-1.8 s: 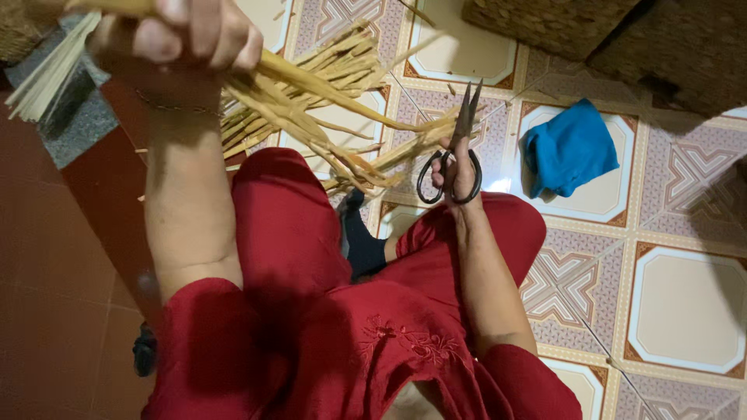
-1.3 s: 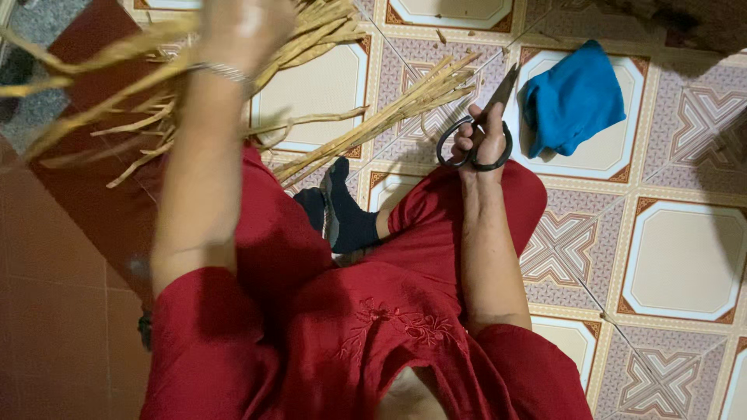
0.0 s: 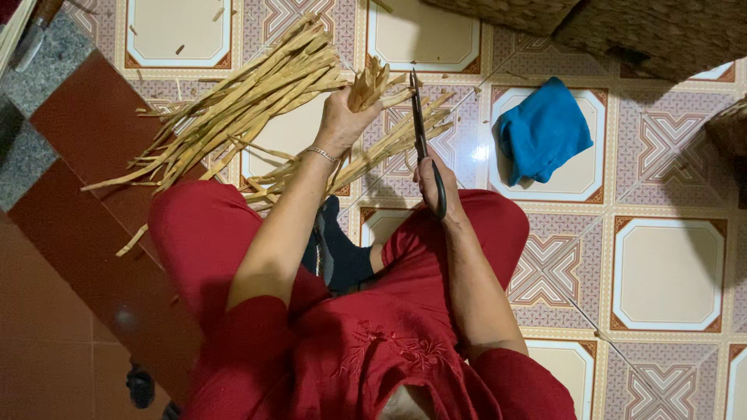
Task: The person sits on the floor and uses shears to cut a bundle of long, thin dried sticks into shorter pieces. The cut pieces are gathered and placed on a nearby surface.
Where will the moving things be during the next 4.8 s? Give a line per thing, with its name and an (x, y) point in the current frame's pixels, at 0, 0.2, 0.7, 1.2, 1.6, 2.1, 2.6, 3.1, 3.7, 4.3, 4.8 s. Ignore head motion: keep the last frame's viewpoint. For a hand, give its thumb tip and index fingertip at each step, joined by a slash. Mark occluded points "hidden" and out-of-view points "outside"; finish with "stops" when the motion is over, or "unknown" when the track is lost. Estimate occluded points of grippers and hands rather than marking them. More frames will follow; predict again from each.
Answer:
black-handled metal shears: (425, 152) (428, 151) (435, 149) (465, 147) (460, 149) (450, 143) (444, 152) (452, 146) (436, 149) (473, 150) (468, 147)
bundle of long dried stalks: (344, 126) (346, 127) (352, 128) (345, 154) (357, 139) (369, 139) (377, 135) (378, 140) (387, 134) (343, 121) (364, 142)
left hand: (381, 105)/(373, 98) (380, 106)/(369, 104) (386, 119)/(379, 112) (391, 135)/(380, 132) (385, 128)/(380, 121) (394, 129)/(388, 132) (403, 121)/(399, 128) (401, 132)/(399, 137) (412, 123)/(408, 128) (382, 117)/(383, 110) (401, 132)/(401, 124)
right hand: (425, 158)/(419, 145) (429, 157)/(417, 150) (437, 151)/(423, 151) (485, 138)/(451, 141) (470, 137)/(445, 145) (453, 146)/(434, 156) (440, 155)/(436, 146) (457, 153)/(441, 139) (428, 155)/(435, 144) (491, 145)/(457, 143) (479, 140)/(453, 146)

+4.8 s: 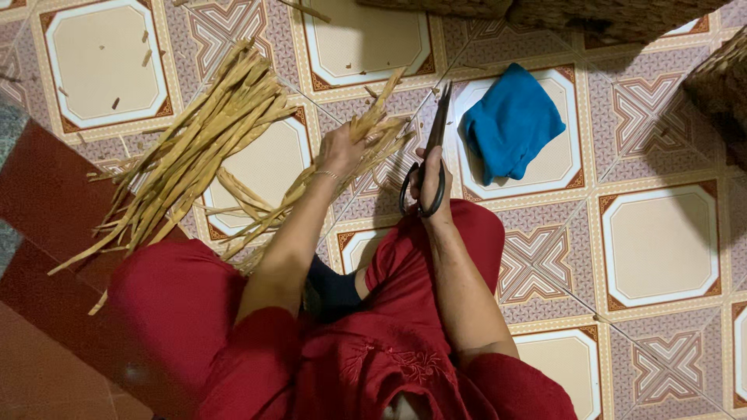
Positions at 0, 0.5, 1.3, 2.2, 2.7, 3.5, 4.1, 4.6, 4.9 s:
black-handled metal shears: (431, 156) (426, 156) (431, 164) (442, 154) (407, 167) (398, 175) (400, 174) (411, 171) (453, 164)
left hand: (362, 146)/(361, 137) (358, 166)/(356, 156) (348, 156)/(346, 149) (364, 162)/(354, 137) (344, 168)/(336, 154) (351, 169)/(346, 165) (351, 167)/(347, 164) (358, 164)/(351, 155) (351, 152)/(348, 145)
right hand: (439, 149)/(417, 155) (428, 159)/(414, 167) (436, 161)/(415, 159) (450, 151)/(427, 154) (409, 178)/(407, 157) (398, 192)/(395, 176) (402, 187)/(397, 181) (410, 177)/(404, 175) (472, 157)/(438, 157)

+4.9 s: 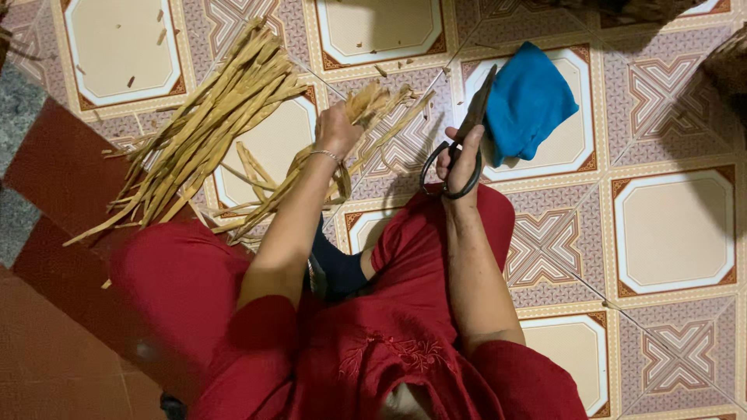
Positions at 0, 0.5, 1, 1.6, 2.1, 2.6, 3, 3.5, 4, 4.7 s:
black-handled metal shears: (462, 138) (447, 137) (418, 141) (416, 148) (409, 147) (453, 144) (464, 135) (437, 138) (426, 152) (416, 160)
bundle of long dried stalks: (333, 138) (338, 141) (330, 137) (343, 145) (346, 142) (344, 141) (327, 168) (321, 136) (288, 167) (308, 168)
left hand: (360, 129)/(357, 122) (362, 137)/(358, 121) (351, 135)/(342, 122) (364, 151)/(355, 142) (369, 145)/(365, 144) (370, 139)/(357, 126) (373, 137)/(371, 125) (358, 110)/(348, 98) (322, 141)/(325, 127) (348, 152)/(342, 139)
right hand: (482, 129)/(447, 132) (458, 127)/(431, 136) (421, 153)/(414, 133) (416, 159)/(413, 140) (405, 158)/(404, 147) (468, 141)/(441, 136) (489, 132)/(450, 128) (445, 138)/(427, 124) (428, 174)/(413, 130) (432, 192)/(406, 124)

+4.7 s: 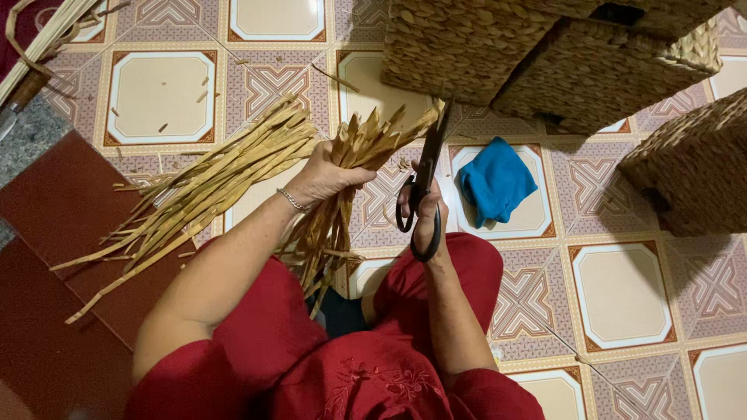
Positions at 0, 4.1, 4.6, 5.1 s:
black-handled metal shears: (424, 182) (390, 215) stops
bundle of long dried stalks: (338, 187) (327, 91) (256, 109) (354, 156)
right hand: (439, 197)/(414, 162) (346, 159)/(343, 68) (369, 151)/(368, 136) (350, 151)/(352, 149)

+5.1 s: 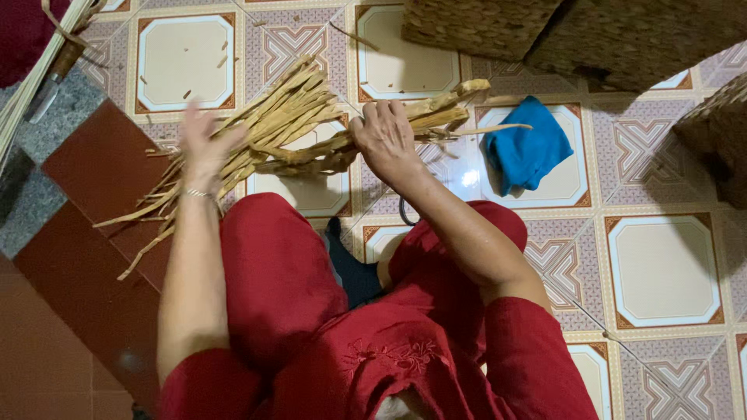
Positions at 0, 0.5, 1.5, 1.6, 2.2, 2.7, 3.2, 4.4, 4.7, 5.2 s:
black-handled metal shears: (407, 205) (407, 205) (405, 184) (409, 178) (416, 144) (419, 135) (421, 134) (446, 157) (430, 155) (453, 143)
bundle of long dried stalks: (368, 134) (376, 115) (316, 99) (317, 94) (327, 101) (335, 101) (334, 107) (285, 104) (282, 114) (288, 121)
left hand: (247, 133)/(187, 101) (359, 151)/(358, 86) (317, 72)/(331, 96) (318, 76)/(329, 93) (348, 102)/(333, 91) (353, 117)/(338, 89) (357, 119)/(341, 105) (300, 103)/(298, 104) (293, 115)/(290, 120) (298, 130)/(296, 126)
right hand: (363, 129)/(365, 126) (366, 113)/(363, 93) (407, 197)/(422, 186) (406, 186)/(422, 180) (404, 172)/(425, 135) (405, 159)/(429, 124) (406, 161)/(422, 133) (450, 166)/(430, 154) (452, 167)/(417, 149) (464, 149)/(435, 140)

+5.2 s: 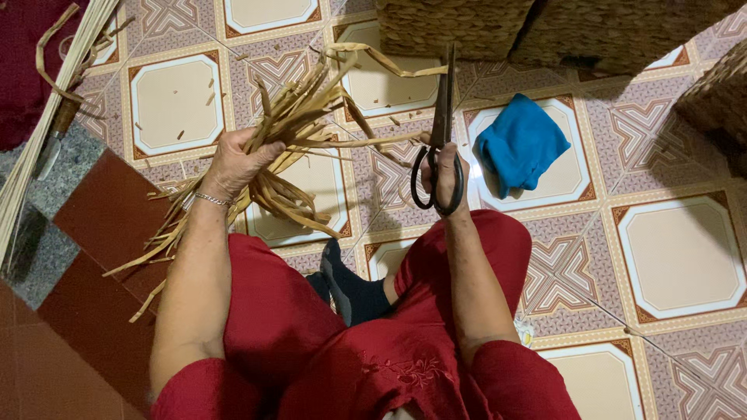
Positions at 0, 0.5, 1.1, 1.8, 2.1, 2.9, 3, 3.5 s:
black-handled metal shears: (441, 140) (439, 166) (426, 167) (398, 181) (403, 180) (423, 179) (418, 180) (383, 204)
bundle of long dried stalks: (271, 138) (259, 131) (265, 135) (261, 131) (259, 133) (216, 111) (175, 161) (234, 179)
left hand: (282, 146)/(281, 141) (263, 122)/(263, 132) (269, 127)/(269, 137) (265, 120)/(268, 132) (267, 122)/(268, 131) (137, 134)/(149, 127) (146, 163)/(163, 155) (223, 200)/(236, 216)
right hand: (453, 146)/(424, 138) (459, 163)/(422, 159) (440, 161)/(410, 168) (414, 175)/(382, 184) (413, 171)/(387, 183) (431, 162)/(411, 178) (424, 163)/(407, 181) (374, 216)/(388, 203)

